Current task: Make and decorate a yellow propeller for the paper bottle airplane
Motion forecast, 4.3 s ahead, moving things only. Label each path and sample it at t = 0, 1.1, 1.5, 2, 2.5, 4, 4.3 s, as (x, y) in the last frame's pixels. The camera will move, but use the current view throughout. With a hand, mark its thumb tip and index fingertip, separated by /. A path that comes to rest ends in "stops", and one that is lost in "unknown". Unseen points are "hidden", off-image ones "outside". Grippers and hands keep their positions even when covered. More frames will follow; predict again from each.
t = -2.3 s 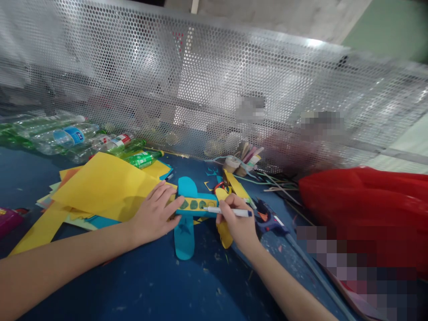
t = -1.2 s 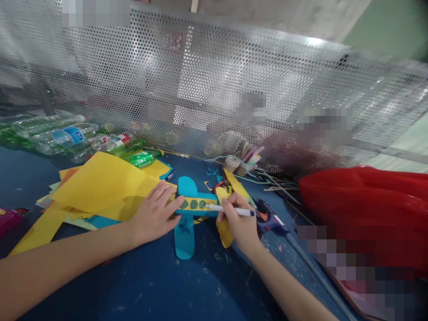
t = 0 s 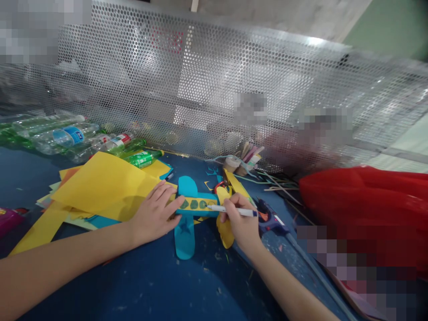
white marker with blue end: (233, 210) (231, 209) (232, 209) (244, 200) (238, 205) stops
right hand: (224, 200)/(230, 213) (221, 197)/(228, 211) (222, 198)/(228, 211) (236, 189)/(235, 195) (227, 193)/(235, 207) stops

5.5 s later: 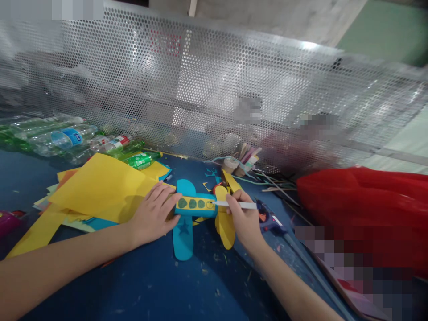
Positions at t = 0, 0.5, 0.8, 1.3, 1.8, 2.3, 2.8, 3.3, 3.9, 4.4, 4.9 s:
right hand: (226, 194)/(234, 208) (226, 195)/(233, 207) (226, 194)/(233, 208) (227, 194)/(234, 208) (227, 193)/(233, 208) (226, 194)/(233, 207) (222, 194)/(230, 207) (223, 195)/(230, 207) (222, 196)/(229, 209) (223, 195)/(230, 208) (233, 189)/(233, 207)

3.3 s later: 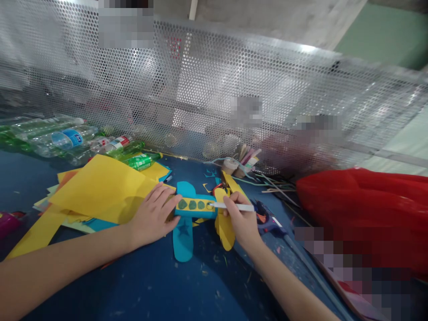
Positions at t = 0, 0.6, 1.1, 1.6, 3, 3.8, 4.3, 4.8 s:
white marker with blue end: (232, 206) (231, 206) (231, 206) (238, 205) (225, 212) stops
left hand: (177, 212)/(182, 199) (178, 213)/(182, 199) (177, 212)/(182, 199) (178, 213)/(181, 199) (182, 220)/(188, 207) (183, 222)/(195, 212) stops
right hand: (223, 196)/(230, 208) (222, 197)/(229, 210) (223, 196)/(229, 209) (233, 190)/(233, 208) (214, 200)/(214, 203) (213, 198)/(219, 211) stops

